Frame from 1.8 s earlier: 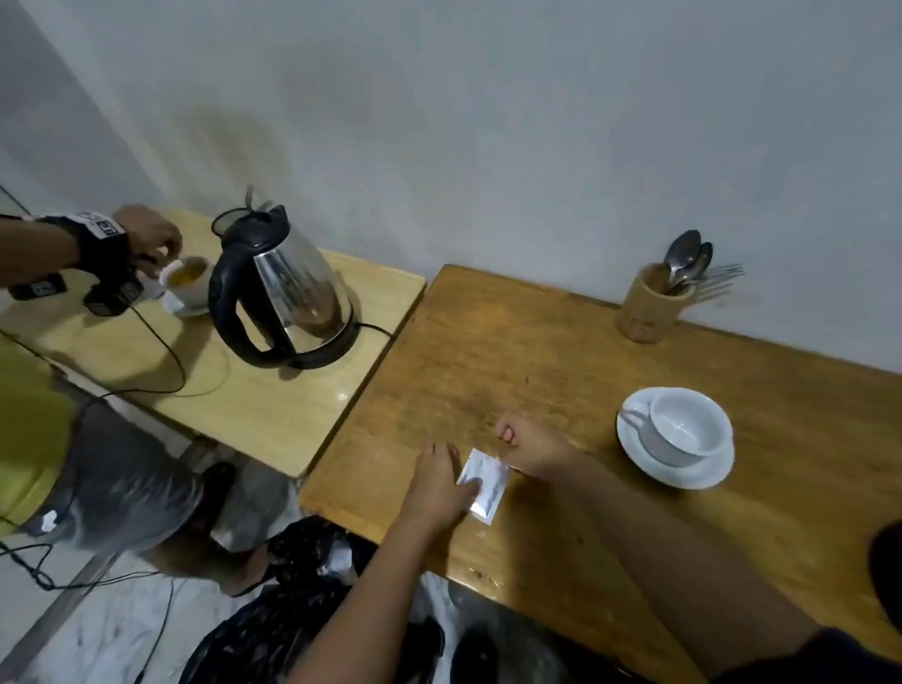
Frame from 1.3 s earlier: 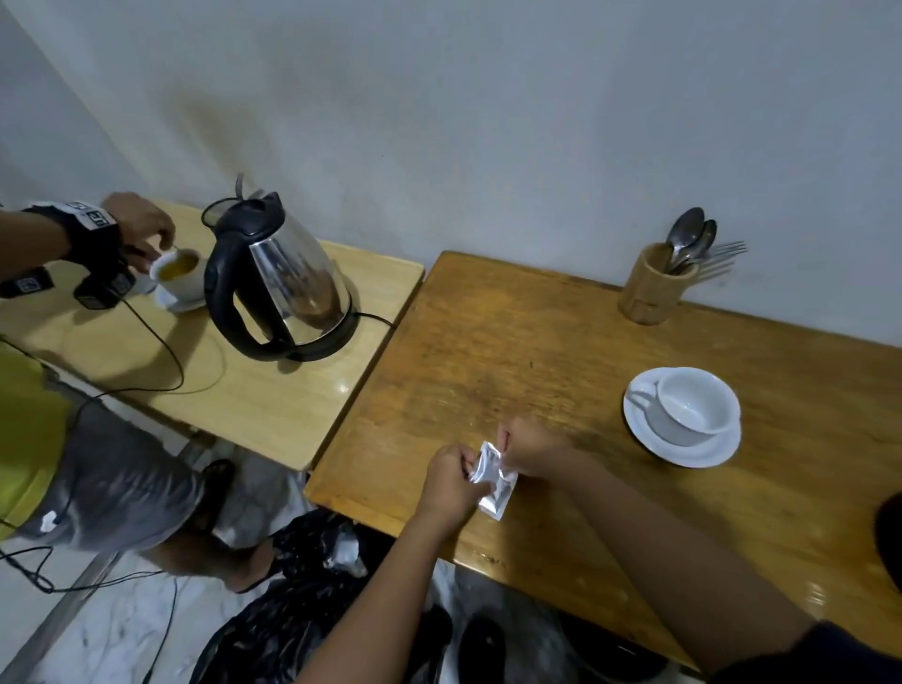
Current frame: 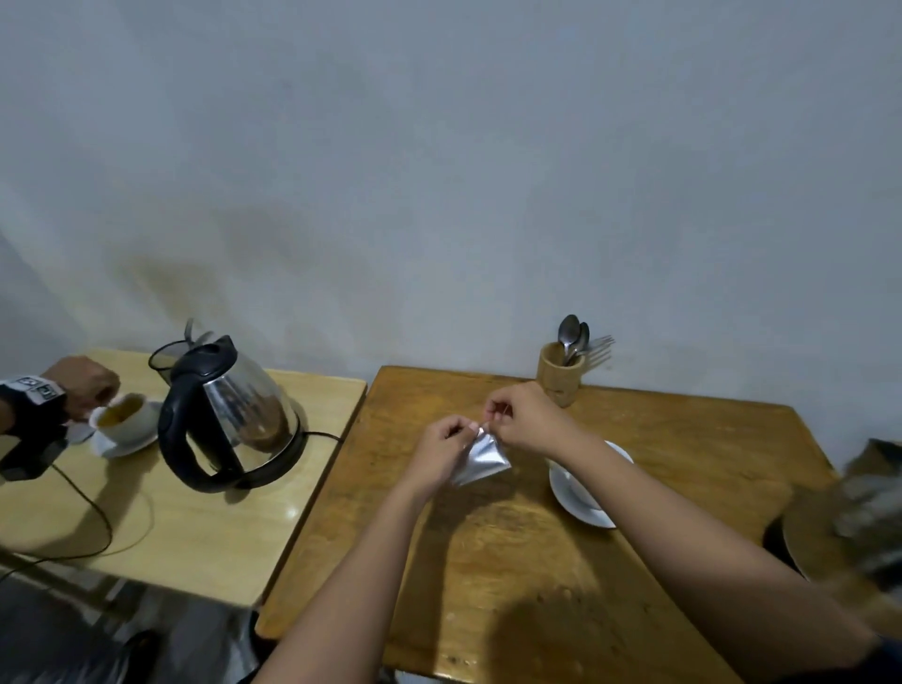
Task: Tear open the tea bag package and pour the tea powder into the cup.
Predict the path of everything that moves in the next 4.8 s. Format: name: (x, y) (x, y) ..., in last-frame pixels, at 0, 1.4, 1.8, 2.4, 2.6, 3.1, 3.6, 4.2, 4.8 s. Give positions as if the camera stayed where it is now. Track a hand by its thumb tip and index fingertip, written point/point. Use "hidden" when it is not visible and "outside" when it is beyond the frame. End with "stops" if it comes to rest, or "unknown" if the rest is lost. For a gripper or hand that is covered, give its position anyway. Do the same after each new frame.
silver foil tea sachet: (482, 457) (405, 429) (389, 472) (385, 497) (398, 486) (512, 418) (621, 424) (629, 450) (613, 450)
narrow silver foil strip: hidden hidden (463, 530) (453, 553) (459, 546) (459, 546) (459, 546) hidden hidden
left hand: (477, 425)/(480, 436) (390, 398)/(404, 420) (376, 442)/(386, 453) (368, 469)/(380, 473) (380, 458)/(393, 462) (493, 392)/(503, 399) (594, 410)/(598, 404) (615, 439)/(621, 426) (599, 446)/(600, 449)
right hand: (495, 422)/(487, 427) (451, 433)/(449, 439) (487, 512)/(476, 510) (473, 535)/(464, 537) (469, 515)/(462, 512) (506, 438)/(512, 436) (625, 429)/(633, 425) (636, 453)/(642, 447) (632, 446)/(627, 452)

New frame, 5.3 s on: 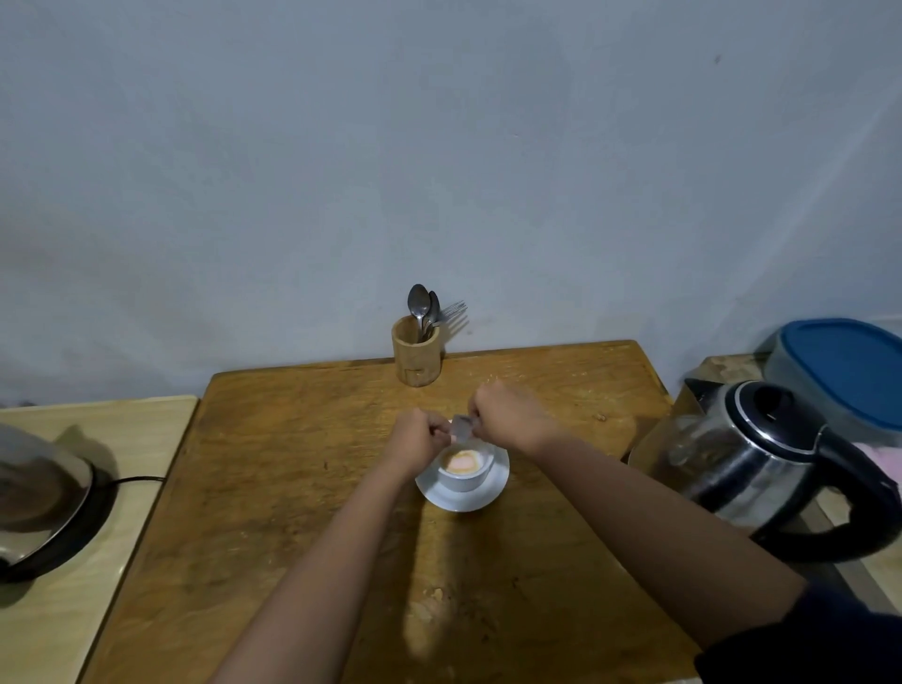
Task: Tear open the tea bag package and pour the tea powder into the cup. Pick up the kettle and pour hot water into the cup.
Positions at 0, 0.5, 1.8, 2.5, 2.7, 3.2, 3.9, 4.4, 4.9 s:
silver foil tea sachet: (461, 430) (463, 433) (417, 423) (329, 576) (327, 578) (327, 579) (304, 564) stops
steel electric kettle with black handle: (738, 463) (738, 463) (738, 463) (738, 463) (738, 463) (738, 463) (738, 463) (738, 463) (712, 468)
left hand: (450, 439)/(453, 449) (451, 428)/(455, 431) (395, 427)/(402, 433) (302, 584)/(300, 596) (301, 586)/(304, 581) (301, 613)/(307, 568) (416, 475)/(410, 460) (420, 447)/(430, 461) (425, 453)/(429, 451)
right hand: (478, 423)/(478, 427) (481, 425)/(481, 431) (428, 425)/(427, 418) (339, 564)/(335, 559) (335, 582)/(330, 553) (357, 590)/(331, 556) (697, 402)/(674, 386) outside/(867, 470) outside/(853, 494)

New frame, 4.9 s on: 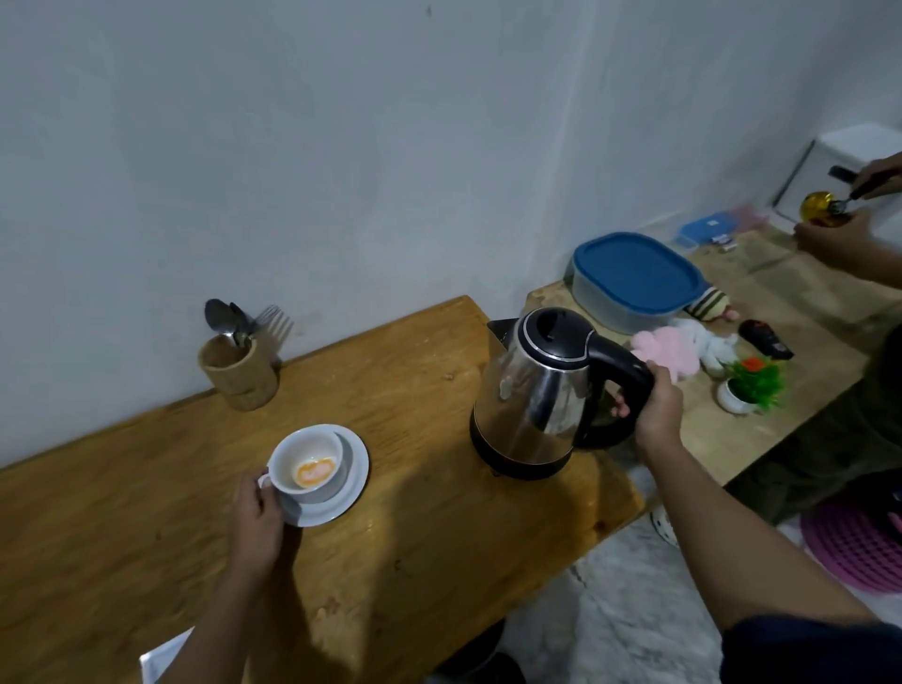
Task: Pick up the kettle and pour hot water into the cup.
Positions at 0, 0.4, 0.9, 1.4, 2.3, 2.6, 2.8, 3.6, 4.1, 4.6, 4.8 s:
steel electric kettle with black handle: (541, 391) (532, 389) (508, 360) (433, 400) (417, 408) (420, 405) (424, 405) stops
right hand: (652, 365)/(624, 379) (651, 371)/(623, 389) (609, 312)/(585, 346) (466, 301)/(467, 345) (364, 321)/(387, 352) (365, 319)/(389, 351) (375, 319)/(399, 350) stops

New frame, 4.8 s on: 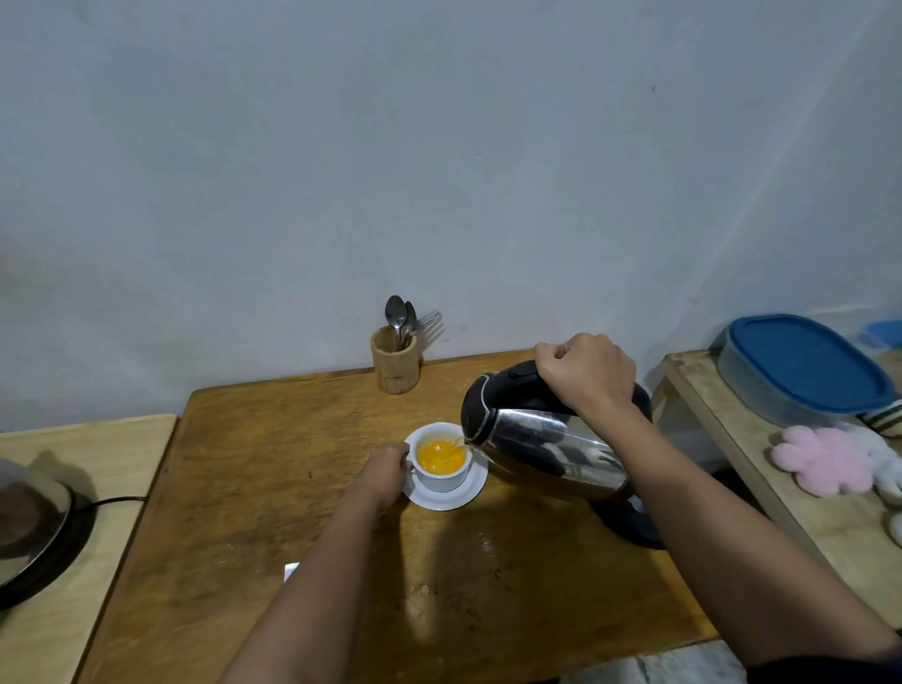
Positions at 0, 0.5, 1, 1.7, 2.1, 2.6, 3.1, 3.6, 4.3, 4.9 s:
steel electric kettle with black handle: (548, 433) (544, 436) (541, 437) (543, 436) (543, 438) (545, 443) (619, 422) (670, 431) (668, 447) (680, 459)
right hand: (551, 345)/(569, 379) (549, 349)/(567, 383) (545, 351)/(561, 387) (550, 349)/(568, 383) (548, 350)/(566, 385) (599, 356)/(601, 390) (739, 391)/(716, 413) (808, 435)/(774, 446) (830, 458)/(802, 448) (838, 495)/(801, 498)

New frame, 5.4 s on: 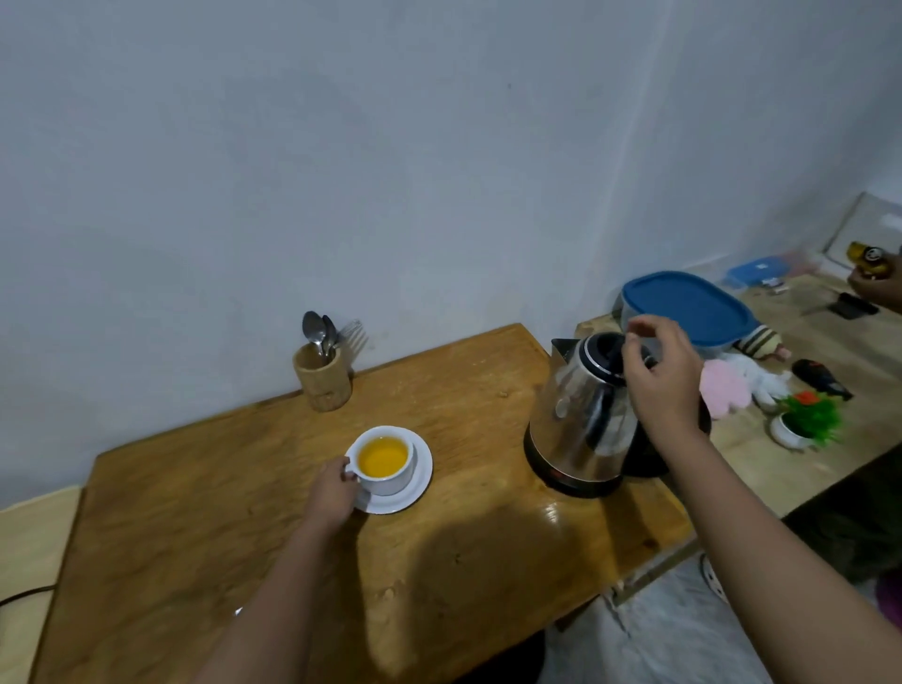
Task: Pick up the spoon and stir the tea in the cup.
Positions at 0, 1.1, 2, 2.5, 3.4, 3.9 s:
metal spoon: (314, 334) (316, 335) (318, 276) (386, 389) (367, 440) (376, 445)
left hand: (351, 474)/(353, 465) (346, 463)/(352, 445) (349, 466)/(355, 453) (349, 470)/(358, 458) stops
right hand: (633, 337)/(629, 322) (322, 355)/(326, 353) (313, 281)/(315, 289) (400, 381)/(406, 384) (365, 419)/(364, 424) (362, 417)/(366, 427)

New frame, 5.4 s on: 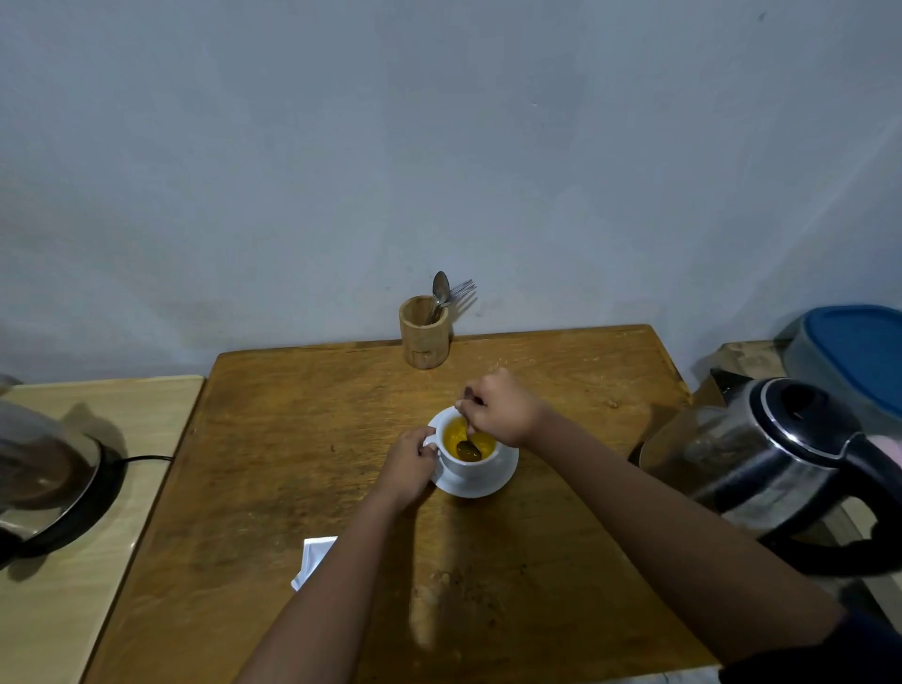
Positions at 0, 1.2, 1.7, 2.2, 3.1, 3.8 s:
metal spoon: (468, 434) (468, 421) (457, 426) (481, 413) (547, 406) (545, 453)
right hand: (458, 397)/(459, 405) (465, 399)/(470, 413) (456, 391)/(457, 403) (475, 397)/(479, 404) (592, 428)/(585, 422) (543, 497)/(551, 486)

